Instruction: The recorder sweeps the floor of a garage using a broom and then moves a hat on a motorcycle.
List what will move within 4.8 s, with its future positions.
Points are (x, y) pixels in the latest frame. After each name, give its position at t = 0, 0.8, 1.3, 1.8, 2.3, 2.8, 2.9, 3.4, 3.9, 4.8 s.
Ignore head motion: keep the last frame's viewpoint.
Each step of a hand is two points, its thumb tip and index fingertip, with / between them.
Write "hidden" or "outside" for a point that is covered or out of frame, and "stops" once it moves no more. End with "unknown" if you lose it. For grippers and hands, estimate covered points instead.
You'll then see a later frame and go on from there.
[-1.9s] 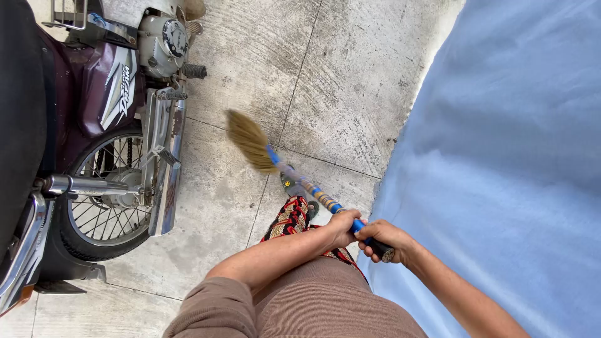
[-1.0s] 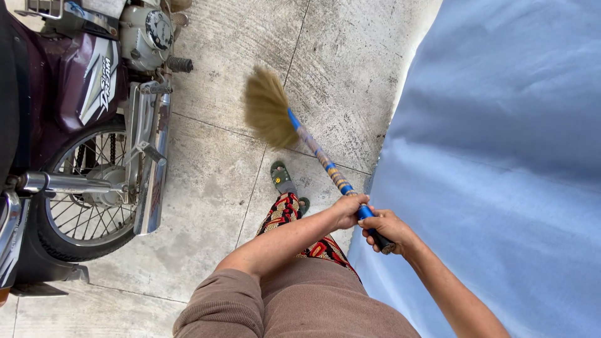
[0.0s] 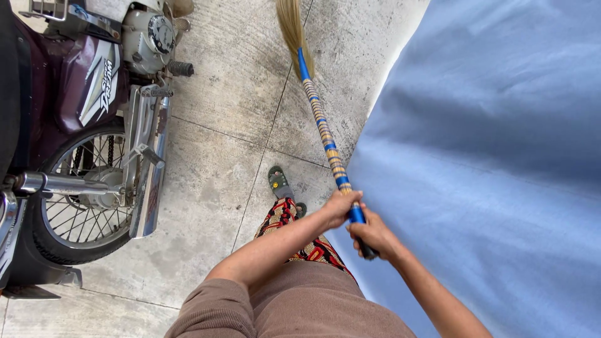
straw broom with blue striped handle: (316, 105) (290, 89) (256, 126) (323, 70) (335, 122) (352, 85) (358, 84) (343, 66) (363, 57) (319, 37)
left hand: (360, 192)/(353, 194) (333, 183)/(327, 185) (311, 171)/(308, 176) (339, 162)/(336, 160) (344, 158)/(343, 166) (359, 165)/(358, 168) (361, 162)/(359, 166) (348, 135)/(347, 140) (355, 107)/(353, 113) (329, 84)/(331, 90)
right hand: (349, 227)/(351, 219) (320, 219)/(324, 209) (307, 192)/(309, 191) (327, 188)/(323, 188) (327, 164)/(327, 167) (345, 180)/(342, 185) (344, 179)/(343, 182) (338, 155)/(336, 160) (340, 114)/(338, 116) (320, 93)/(323, 91)

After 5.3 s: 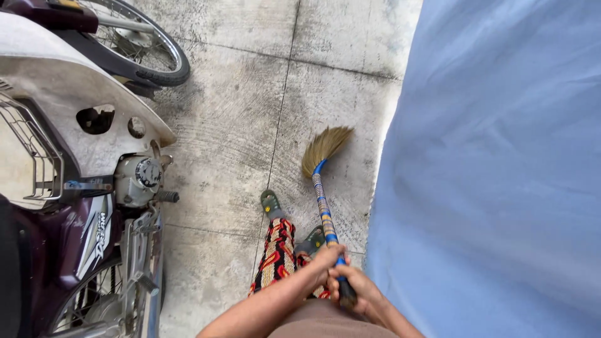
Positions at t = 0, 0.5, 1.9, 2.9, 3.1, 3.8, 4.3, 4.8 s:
straw broom with blue striped handle: (320, 192) (305, 147) (299, 167) (247, 157) (247, 125) (201, 148) (236, 86) (274, 125)
left hand: (342, 248)/(342, 251) (331, 207)/(324, 209) (349, 204)/(349, 207) (302, 190)/(304, 197) (292, 166)/(295, 174) (259, 166)/(262, 171) (269, 141)/(270, 147) (320, 157)/(324, 165)
right hand: (333, 272)/(333, 276) (320, 234)/(324, 235) (350, 221)/(351, 224) (298, 199)/(298, 199) (282, 183)/(286, 181) (259, 173)/(259, 176) (261, 171)/(266, 169) (316, 173)/(319, 174)

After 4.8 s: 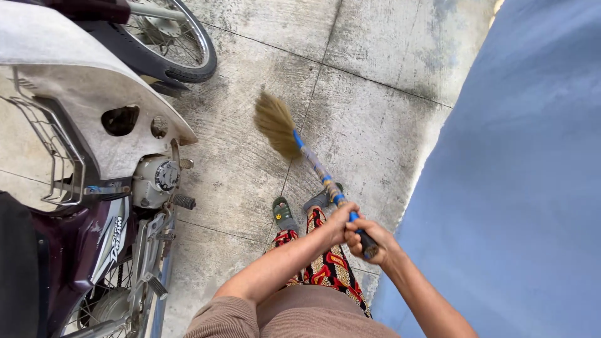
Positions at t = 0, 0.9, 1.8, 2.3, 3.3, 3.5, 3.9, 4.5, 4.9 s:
straw broom with blue striped handle: (311, 160) (351, 124) (331, 111) (325, 130) (320, 72) (342, 62) (388, 148) (368, 45) (395, 81)
left hand: (358, 205)/(361, 213) (380, 179)/(381, 189) (341, 155)/(335, 163) (338, 182)/(332, 188) (333, 132)/(328, 137) (347, 146)/(340, 147) (363, 194)/(360, 196) (372, 128)/(362, 131) (384, 120)/(378, 131)
right hand: (352, 225)/(355, 227) (371, 199)/(374, 201) (336, 165)/(335, 169) (328, 196)/(330, 201) (326, 147)/(328, 150) (333, 168)/(333, 172) (343, 194)/(341, 195) (365, 143)/(365, 147) (383, 126)/(385, 129)

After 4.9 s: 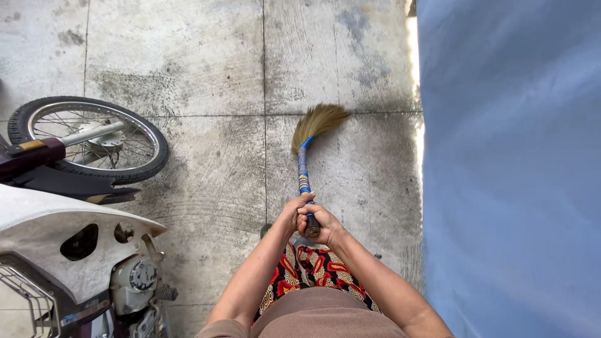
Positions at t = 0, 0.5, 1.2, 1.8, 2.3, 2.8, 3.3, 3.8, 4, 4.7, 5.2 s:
straw broom with blue striped handle: (302, 163) (309, 84) (258, 8) outside outside outside outside (222, 17) outside outside outside
left hand: (310, 193)/(309, 203) (334, 140)/(330, 145) (295, 65)/(289, 72) (273, 34)/(271, 44) (274, 13)/(274, 25) (280, 15)/(281, 22) (275, 18)/(277, 25) (278, 15)/(285, 17) (272, 2)/(275, 10) outside outside
right hand: (300, 211)/(304, 211) (320, 157)/(323, 158) (286, 84)/(287, 87) (265, 39)/(267, 42) (264, 11)/(268, 15) (269, 14)/(269, 20) (284, 23)/(287, 24) (278, 12)/(283, 17) (274, 5)/(280, 14) outside outside

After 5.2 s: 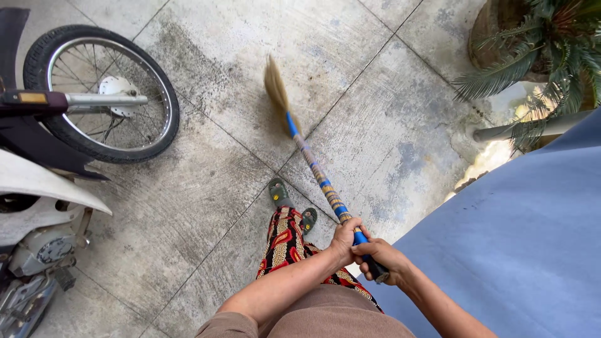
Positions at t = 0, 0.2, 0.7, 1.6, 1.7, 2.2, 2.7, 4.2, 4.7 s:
straw broom with blue striped handle: (307, 153) (331, 172) (354, 112) (354, 87) (355, 91) (356, 54) (352, 72) outside outside
left hand: (360, 221)/(361, 227) (379, 213)/(381, 220) (366, 180)/(363, 187) (351, 161)/(349, 164) (352, 163)/(347, 165) (354, 117)/(350, 123) (351, 114)/(346, 121) (408, 40)/(402, 49) (422, 39)/(416, 44)
right hand: (356, 249)/(357, 255) (377, 234)/(376, 236) (352, 200)/(352, 203) (339, 173)/(341, 176) (341, 170)/(343, 175) (350, 112)/(351, 117) (348, 105)/(349, 110) (418, 18)/(419, 23) (424, 50)/(420, 63)

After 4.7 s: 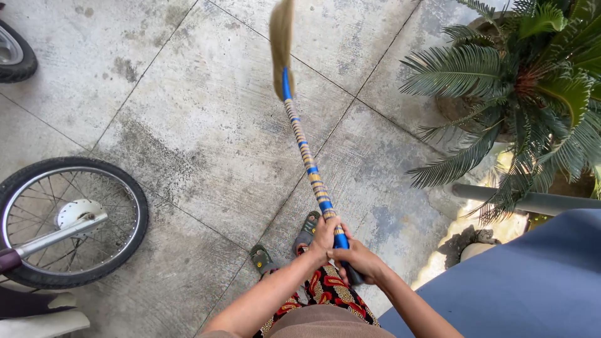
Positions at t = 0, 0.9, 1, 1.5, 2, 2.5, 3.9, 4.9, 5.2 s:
straw broom with blue striped handle: (297, 127) (268, 124) (239, 134) (224, 144) (146, 106) (146, 93) outside outside outside
left hand: (338, 218)/(336, 217) (310, 191)/(309, 197) (290, 198)/(289, 202) (279, 174)/(285, 182) (223, 165)/(224, 168) (204, 121)/(209, 131) (212, 4)/(207, 18) outside outside
right hand: (331, 253)/(333, 253) (298, 228)/(309, 209) (282, 239)/(290, 218) (269, 200)/(273, 198) (215, 196)/(219, 192) (187, 145)/(191, 144) (208, 22)/(212, 24) outside outside

